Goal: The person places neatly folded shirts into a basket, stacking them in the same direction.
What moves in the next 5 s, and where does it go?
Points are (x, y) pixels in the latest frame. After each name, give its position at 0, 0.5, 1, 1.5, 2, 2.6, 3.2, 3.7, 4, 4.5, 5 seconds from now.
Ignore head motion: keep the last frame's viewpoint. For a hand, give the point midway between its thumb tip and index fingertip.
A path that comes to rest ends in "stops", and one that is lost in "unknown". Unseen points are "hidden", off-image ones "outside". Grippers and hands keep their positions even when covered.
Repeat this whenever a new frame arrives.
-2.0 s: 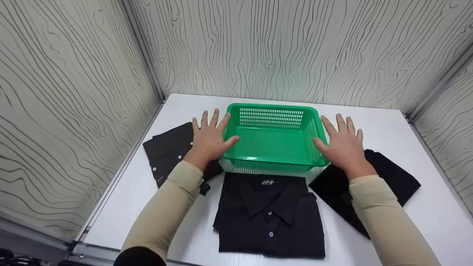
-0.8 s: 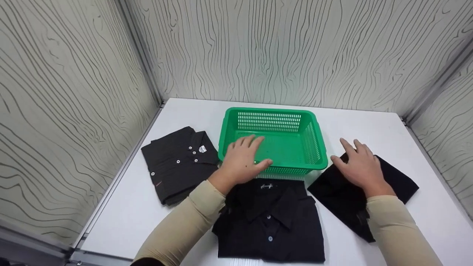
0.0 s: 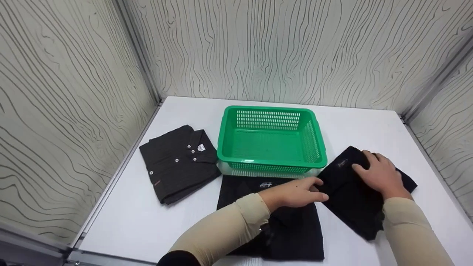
folded black shirt: (361, 192) (358, 191) (356, 189) (358, 189) (359, 188) (360, 190) (366, 188) (372, 179) (371, 170) (355, 157) (335, 150)
left hand: (331, 195) (336, 198) (340, 196) (342, 190) (333, 185) (347, 202) (356, 201) (361, 194) (356, 186) (334, 163) (307, 147)
right hand: (363, 163) (382, 163) unknown

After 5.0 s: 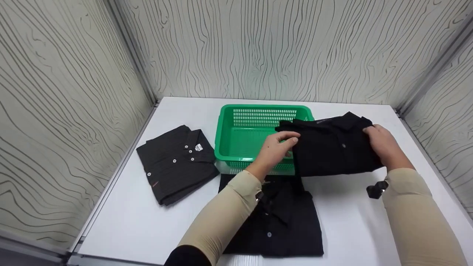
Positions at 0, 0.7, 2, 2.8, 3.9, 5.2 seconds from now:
folded black shirt: (331, 146) (302, 136) (270, 131) (269, 135) (268, 140) (268, 140)
left hand: (303, 143) (270, 129) (241, 127) (243, 138) (242, 139) (217, 167)
right hand: (370, 135) (342, 134) (310, 129) (307, 134) (309, 135) (326, 180)

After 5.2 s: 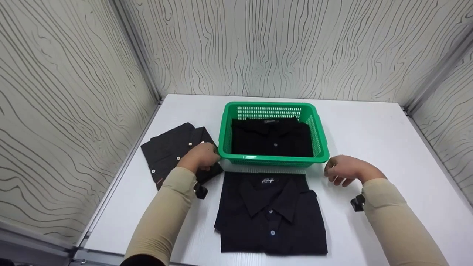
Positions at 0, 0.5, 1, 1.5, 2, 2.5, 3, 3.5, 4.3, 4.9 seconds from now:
folded dark navy shirt: (272, 214) (272, 214) (271, 212) (271, 210) (271, 211) (275, 208) (277, 200) (277, 185) (274, 154) (275, 140)
left hand: (221, 165) (232, 192) (235, 196) (243, 188) (247, 189) (245, 197) (245, 189) (245, 173) (238, 140) (238, 127)
right hand: (330, 179) (320, 201) (310, 205) (306, 198) (305, 196) (314, 202) (317, 192) (320, 180) (317, 146) (317, 131)

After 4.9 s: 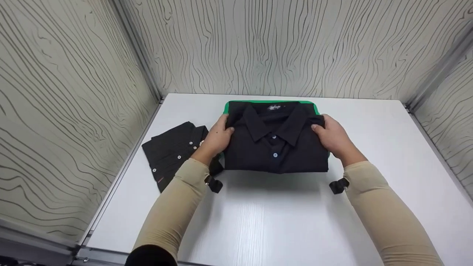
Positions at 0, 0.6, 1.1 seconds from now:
folded dark navy shirt: (276, 138) (274, 126) (273, 126)
left hand: (238, 126) (239, 116) (241, 116)
right hand: (318, 129) (316, 117) (316, 116)

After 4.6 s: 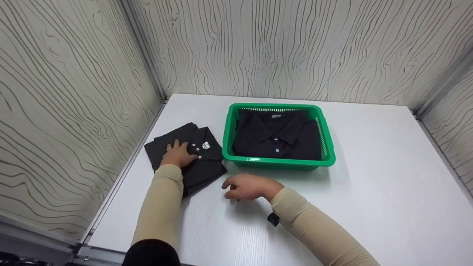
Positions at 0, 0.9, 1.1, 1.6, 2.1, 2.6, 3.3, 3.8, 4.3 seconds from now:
folded dark gray pinstriped shirt: (185, 160) (184, 174) (185, 174) (185, 174) (185, 175) (183, 175) (179, 175) (181, 164) (195, 153)
left hand: (198, 155) (176, 159) (175, 163) (171, 163) (165, 164) (164, 161) (159, 157) (158, 147) (170, 138)
right hand: (231, 197) (229, 191) (225, 191) (223, 181) (221, 179) (222, 174) (214, 172) (218, 160) (235, 146)

